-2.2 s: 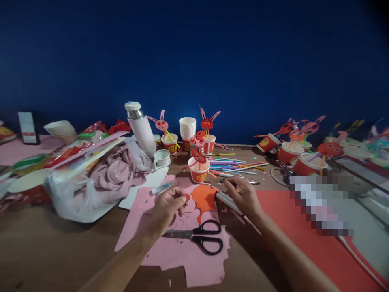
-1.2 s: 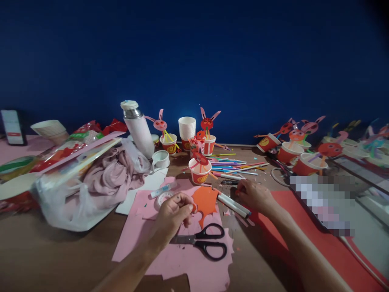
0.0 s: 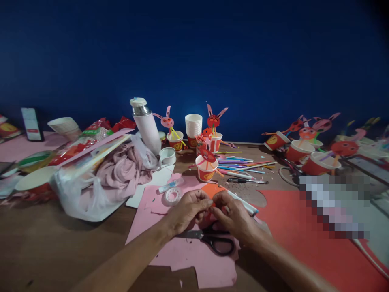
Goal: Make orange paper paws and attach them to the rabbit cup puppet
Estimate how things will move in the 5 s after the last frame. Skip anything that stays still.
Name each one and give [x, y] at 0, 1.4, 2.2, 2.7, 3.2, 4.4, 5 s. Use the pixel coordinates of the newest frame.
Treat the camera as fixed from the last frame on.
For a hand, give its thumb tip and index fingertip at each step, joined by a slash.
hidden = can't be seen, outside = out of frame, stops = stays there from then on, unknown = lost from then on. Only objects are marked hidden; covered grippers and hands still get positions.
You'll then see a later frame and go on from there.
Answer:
orange paper piece: [211, 191] [215, 198] [207, 230] [180, 184] [178, 182] [177, 189] [185, 205]
black-handled scissors: [205, 237] [205, 237] [205, 237] [202, 235] hidden [215, 204] [211, 205]
small orange paper paw: [211, 207] [189, 197] hidden hidden hidden hidden hidden
left hand: [214, 199]/[208, 203] [192, 182]/[194, 191] [203, 214]/[201, 208] [178, 177]/[177, 177] [175, 177]/[175, 176] [178, 183]/[179, 179] [188, 194]/[187, 192]
right hand: [214, 206]/[212, 208] [233, 196]/[227, 196] [225, 214]/[216, 210] [217, 236]/[213, 228] unknown

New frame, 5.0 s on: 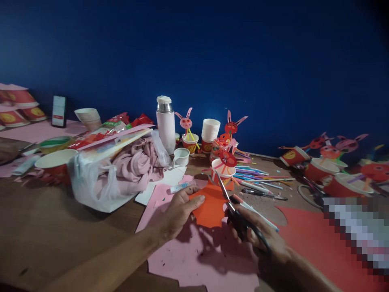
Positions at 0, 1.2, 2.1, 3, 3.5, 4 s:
orange paper piece: [210, 205] [183, 177] [187, 181] hidden hidden [179, 176]
black-handled scissors: [233, 212] [227, 231] [229, 237] stops
orange paper offcut: hidden [208, 194] hidden hidden hidden [225, 216]
left hand: [208, 196]/[205, 194] [175, 173]/[173, 174] [179, 175]/[179, 176] unknown
right hand: [249, 235]/[231, 227] [243, 238]/[230, 232] [214, 193]/[211, 196] [205, 197]/[205, 198] [202, 206]/[198, 205] [240, 209]/[226, 215]

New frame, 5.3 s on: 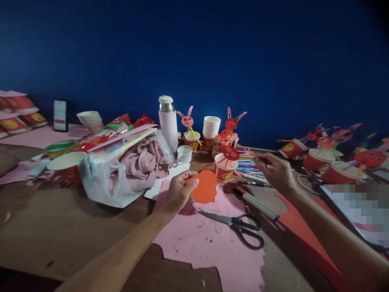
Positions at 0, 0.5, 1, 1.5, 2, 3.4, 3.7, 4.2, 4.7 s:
orange paper piece: [204, 187] [218, 205] [213, 198] [224, 229] [227, 232] stops
black-handled scissors: [234, 223] [234, 223] [253, 220] [274, 216] [267, 194] [273, 194] stops
white marker with dark cap: [258, 203] [258, 203] [258, 203] [248, 194] [254, 185] [267, 185] stops
left hand: [199, 180]/[198, 181] [216, 196]/[215, 198] [207, 190]/[206, 192] [219, 218]/[219, 223] [221, 222]/[216, 226] [221, 226]/[215, 235] [220, 225]/[214, 234] [219, 223]/[214, 231] [218, 222]/[213, 229]
right hand: [255, 160]/[252, 162] [233, 195]/[229, 200] unknown

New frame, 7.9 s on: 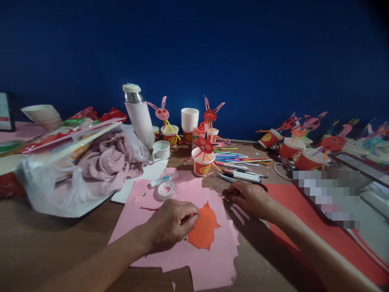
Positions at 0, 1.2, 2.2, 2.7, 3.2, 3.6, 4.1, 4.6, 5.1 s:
narrow pink paper strips: [239, 213] [239, 213] [241, 215] [242, 216] [244, 213] [246, 212] [249, 209] [228, 138] hidden
right hand: [233, 196]/[230, 197] [236, 197]/[236, 200] [241, 213]/[235, 216] [248, 211]/[241, 210] [243, 216]/[240, 219] [244, 215]/[239, 217] [243, 202]/[242, 207] [235, 142]/[237, 145] [197, 121]/[198, 123]

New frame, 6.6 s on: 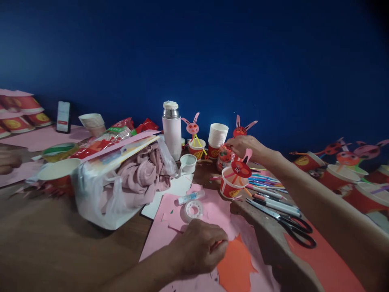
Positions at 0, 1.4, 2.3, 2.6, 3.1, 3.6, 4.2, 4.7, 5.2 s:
orange paper piece: [236, 264] [236, 264] [241, 264] [240, 266] [237, 268] [245, 232] [245, 228] stops
small orange paper paw: hidden hidden hidden hidden hidden hidden [239, 244] [246, 254] [238, 261]
left hand: [218, 244]/[213, 253] [219, 208]/[241, 218] outside/[252, 282] [239, 266]/[243, 258] [233, 255]/[239, 256] [230, 248]/[238, 233] [238, 248]/[236, 250] [230, 262]/[232, 271] [229, 262]/[228, 273]
right hand: [230, 149]/[228, 150] [241, 242]/[233, 243] [253, 224]/[252, 229] [253, 234]/[251, 236] [252, 243]/[242, 242] [261, 218]/[259, 221] [246, 247]/[246, 256] [253, 255]/[250, 265] [248, 259]/[248, 269]

